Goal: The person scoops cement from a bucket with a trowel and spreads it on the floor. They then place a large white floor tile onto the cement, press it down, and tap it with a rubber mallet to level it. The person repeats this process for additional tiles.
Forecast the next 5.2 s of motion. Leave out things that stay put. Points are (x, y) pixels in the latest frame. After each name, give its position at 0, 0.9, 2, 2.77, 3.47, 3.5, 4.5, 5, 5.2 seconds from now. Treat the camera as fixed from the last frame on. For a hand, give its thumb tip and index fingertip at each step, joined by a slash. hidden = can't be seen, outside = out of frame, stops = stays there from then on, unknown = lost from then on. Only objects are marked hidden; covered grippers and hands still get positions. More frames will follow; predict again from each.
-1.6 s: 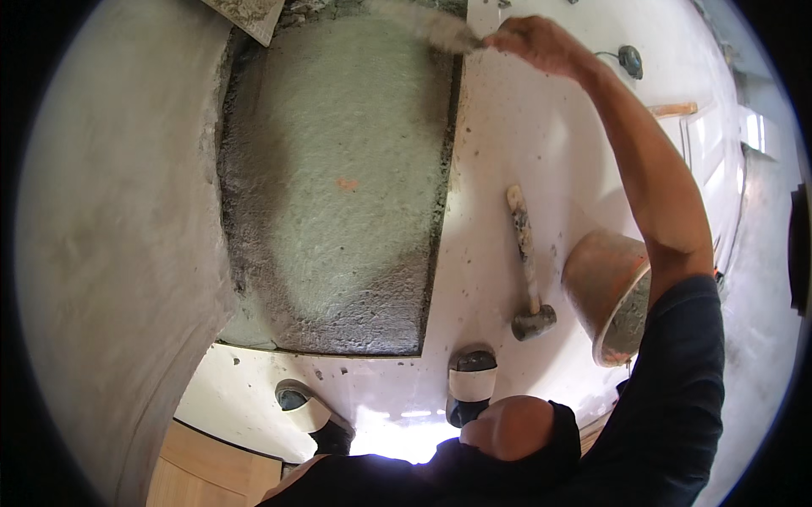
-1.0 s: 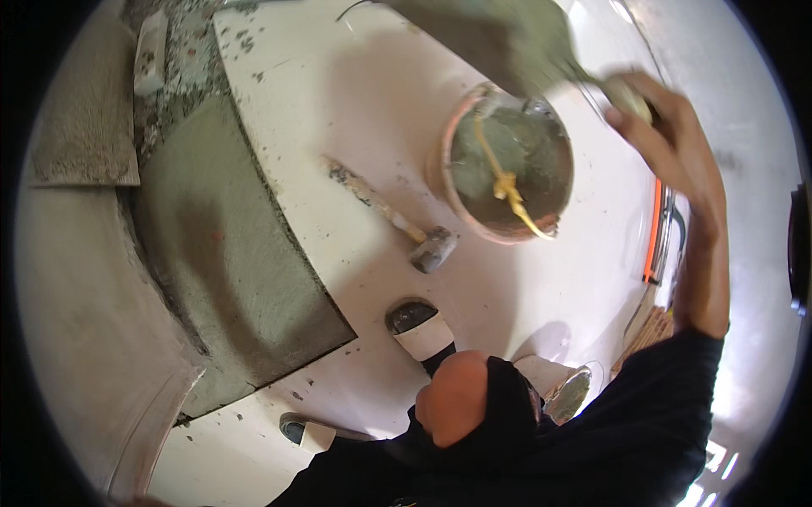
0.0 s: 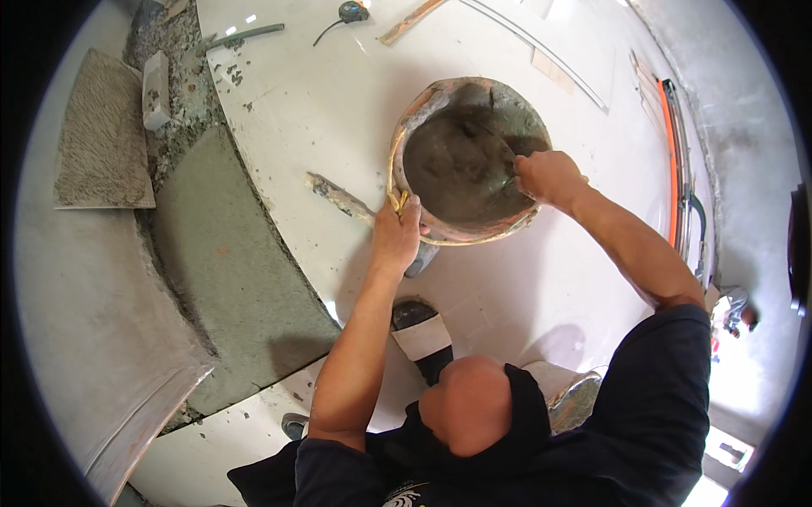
steel trowel with wooden handle: (504, 155) (509, 166) (514, 135) (496, 193) (509, 200) (519, 201) (528, 198) (534, 200) (552, 141)
orange cement bucket with yellow rope handle: (471, 161) (476, 165) (474, 165) (473, 164) (474, 169) (475, 169) (477, 172) (497, 183) (502, 184)
left hand: (415, 197)/(414, 200) (414, 190)/(415, 193) (406, 185)/(412, 201) (408, 186)/(411, 200) (409, 190)/(411, 203) (409, 191)/(411, 202) (418, 202)/(419, 206) (458, 219)/(453, 214) (470, 221)/(462, 214)
right hand: (532, 176)/(532, 177) (545, 192)/(543, 194) (548, 155)/(550, 142) (526, 204)/(541, 195) (537, 220)/(534, 205) (550, 218)/(549, 203) (572, 209)/(570, 205) (575, 220)/(581, 210) (582, 167)/(587, 163)

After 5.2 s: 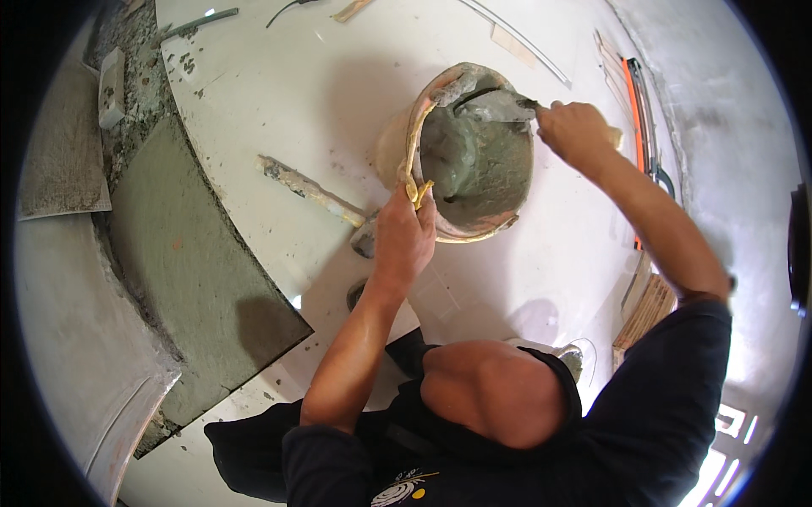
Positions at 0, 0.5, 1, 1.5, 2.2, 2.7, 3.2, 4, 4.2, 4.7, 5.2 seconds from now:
steel trowel with wooden handle: (514, 108) (489, 195) (439, 206) (433, 179) (196, 253) (214, 272) (186, 201) (192, 294) (165, 206) (168, 166) (162, 183)
orange cement bucket with yellow rope handle: (462, 152) (463, 158) (432, 163) (409, 162) (411, 153) stops
left hand: (429, 191)/(420, 185) (428, 197)/(420, 189) (363, 187)/(365, 190) (327, 182)/(337, 190) (359, 277)/(354, 267) (328, 487)/(312, 482) (355, 469)/(352, 468) (325, 462)/(329, 462) (309, 462)/(312, 460) (263, 451)/(267, 447) (264, 453)/(266, 449)
right hand: (547, 133)/(552, 130) (522, 211)/(529, 206) (469, 219)/(483, 232) (476, 195)/(485, 209) (220, 249)/(235, 227) (226, 262)/(232, 240) (191, 195)/(210, 186) (203, 291)/(213, 269) (174, 203)/(185, 189) (175, 176)/(192, 190) (166, 188)/(184, 194)

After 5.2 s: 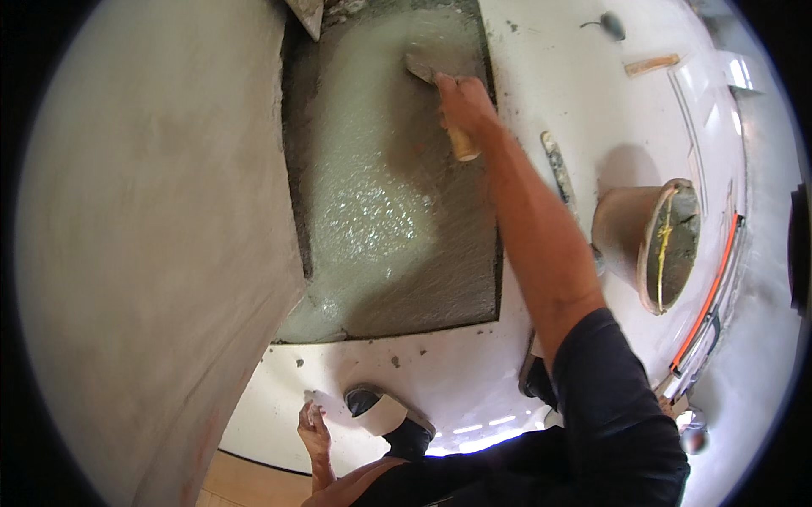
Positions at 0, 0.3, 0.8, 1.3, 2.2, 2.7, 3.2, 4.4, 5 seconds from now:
steel trowel with wooden handle: (426, 70) (409, 186) (448, 253) (405, 295) (327, 306) (325, 302) (470, 267) (413, 265) (425, 320)
left hand: (315, 409)/(311, 402) (308, 404)/(305, 395) (297, 387)/(297, 374) (295, 382)/(294, 368) (275, 396)/(260, 396) (274, 394)/(257, 395) (268, 388)/(251, 386) (269, 365)/(247, 356) (259, 355)/(237, 343)
right hand: (435, 80)/(439, 100) (418, 213)/(436, 208) (466, 271)/(474, 266) (436, 318)/(450, 306) (362, 315)/(370, 292) (360, 311)/(368, 282) (487, 300)/(500, 283) (391, 299)/(411, 289) (398, 350)/(391, 349)

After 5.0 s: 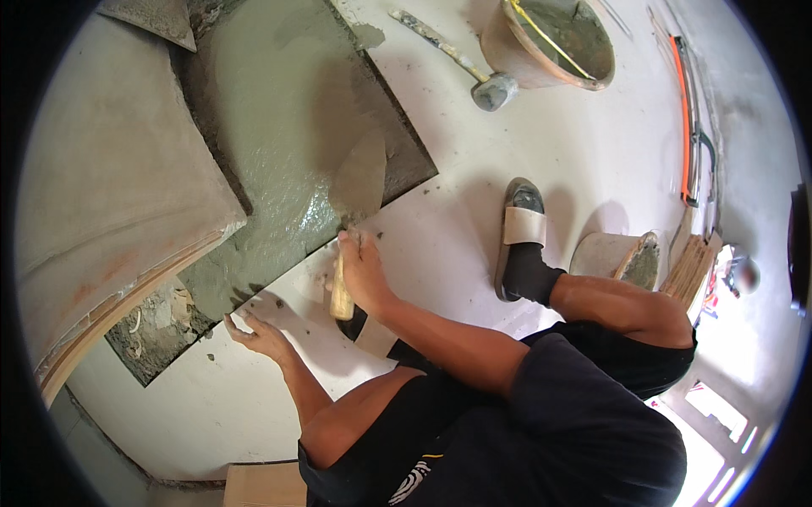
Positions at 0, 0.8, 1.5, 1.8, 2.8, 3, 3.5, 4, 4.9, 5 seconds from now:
steel trowel with wooden handle: (358, 196) (571, 41) (576, 52) (576, 52) (408, 123) (402, 122) (327, 94) (295, 83) (388, 143) (384, 152)
left hand: (240, 312)/(225, 316) (261, 303)/(236, 299) (285, 316)/(262, 315) (293, 315)/(274, 313) (335, 389)/(323, 384) (346, 387)/(336, 383) (354, 386)/(346, 384) (363, 396)/(357, 395) (283, 300)/(260, 296) (281, 301)/(260, 296)
right hand: (343, 234)/(344, 243) (592, 56)/(601, 61) (613, 69)/(610, 80) (615, 70)/(615, 81) (453, 108)/(446, 95) (444, 104)/(436, 91) (350, 81)/(342, 69) (316, 67)/(326, 63) (395, 180)/(406, 174) (393, 189)/(404, 187)

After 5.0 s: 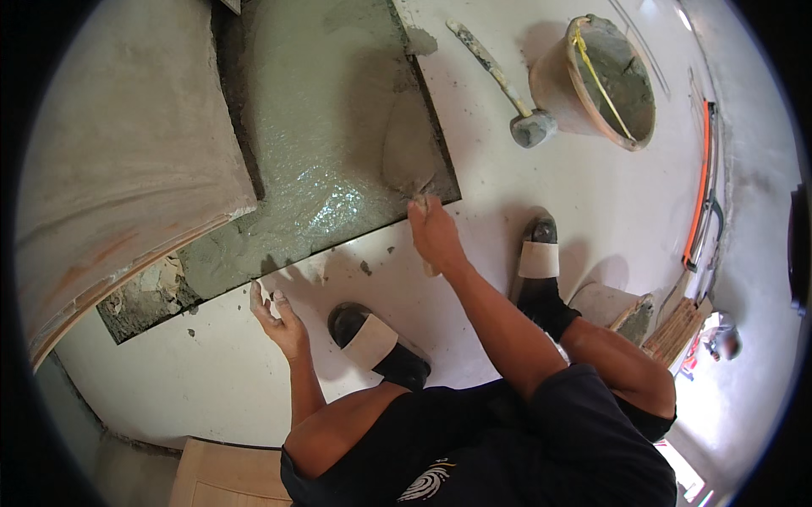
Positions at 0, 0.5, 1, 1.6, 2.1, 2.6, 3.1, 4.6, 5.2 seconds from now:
steel trowel with wooden handle: (412, 165) (343, 157) (601, 43) (610, 97) (602, 108) (619, 111) (636, 96) (222, 218) (164, 167)
left hand: (277, 295)/(255, 285) (278, 302)/(259, 291) (302, 241)/(281, 214) (582, 83)/(548, 79) (559, 88)/(536, 84) (554, 94)/(523, 81) (574, 113)/(546, 102) (163, 333)/(162, 351) (168, 332)/(167, 349)
right hand: (414, 205)/(424, 205) (368, 199)/(372, 193) (660, 112)/(638, 111) (636, 122)/(637, 120) (629, 131)/(632, 130) (648, 140)/(647, 146) (663, 131)/(658, 134) (247, 262)/(262, 247) (161, 190)/(179, 190)

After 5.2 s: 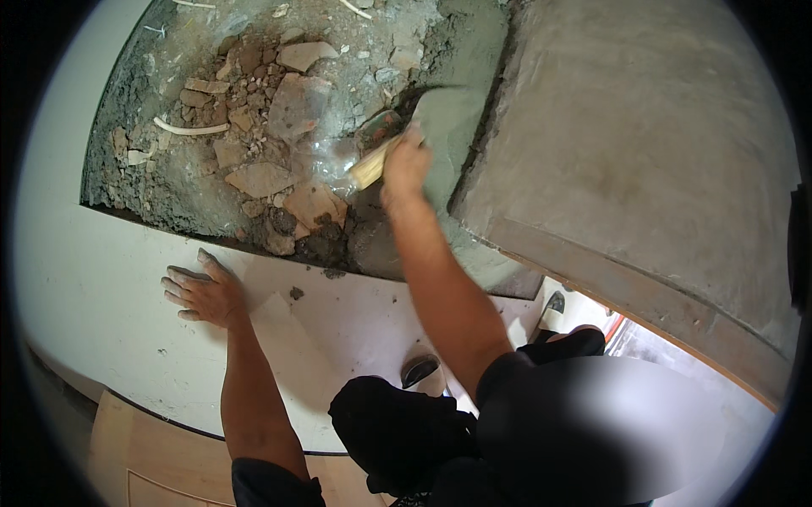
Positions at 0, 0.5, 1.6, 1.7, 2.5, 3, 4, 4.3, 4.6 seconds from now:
steel trowel with wooden handle: (435, 120) (425, 238) (456, 124) (438, 176) (429, 212) (485, 66) (424, 258) (443, 250) (409, 236)
right hand: (417, 134)/(405, 143) (418, 283)/(424, 282) (450, 156)/(446, 167) (433, 214)/(442, 209) (430, 236)/(434, 242) (481, 71)/(476, 86) (454, 289)/(456, 275) (473, 279)/(472, 263) (442, 260)/(443, 240)

